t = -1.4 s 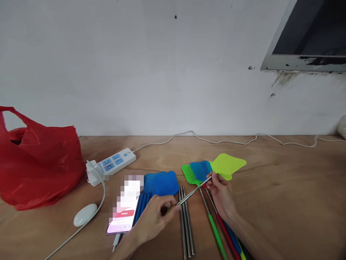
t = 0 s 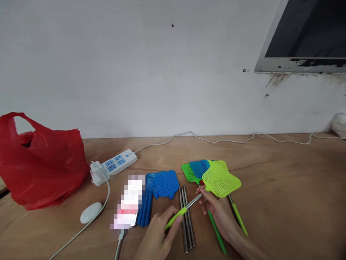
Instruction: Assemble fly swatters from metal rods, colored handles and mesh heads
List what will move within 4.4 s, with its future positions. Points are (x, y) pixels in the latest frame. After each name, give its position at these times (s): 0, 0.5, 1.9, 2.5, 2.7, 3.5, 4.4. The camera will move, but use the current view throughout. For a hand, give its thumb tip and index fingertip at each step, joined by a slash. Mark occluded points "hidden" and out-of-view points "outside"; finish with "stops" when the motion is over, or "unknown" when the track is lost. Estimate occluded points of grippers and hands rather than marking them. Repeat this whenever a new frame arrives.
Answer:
lime-yellow fly swatter: (205, 192) (218, 191) (214, 183) (217, 184) stops
bunch of colorful fly swatters: (208, 202) (208, 202) (215, 189) (210, 189) (208, 189) (204, 191) (209, 194)
left hand: (181, 218)/(180, 225) (178, 217)/(180, 219) (174, 215)/(176, 217) (173, 213)/(176, 218) (173, 213)/(175, 218) (176, 215)/(179, 220) (187, 183)/(189, 173)
right hand: (204, 187)/(199, 190) (206, 176)/(215, 187) (217, 189)/(215, 177) (210, 190)/(218, 179) (208, 189)/(220, 175) (206, 189)/(216, 176) (223, 187)/(217, 179)

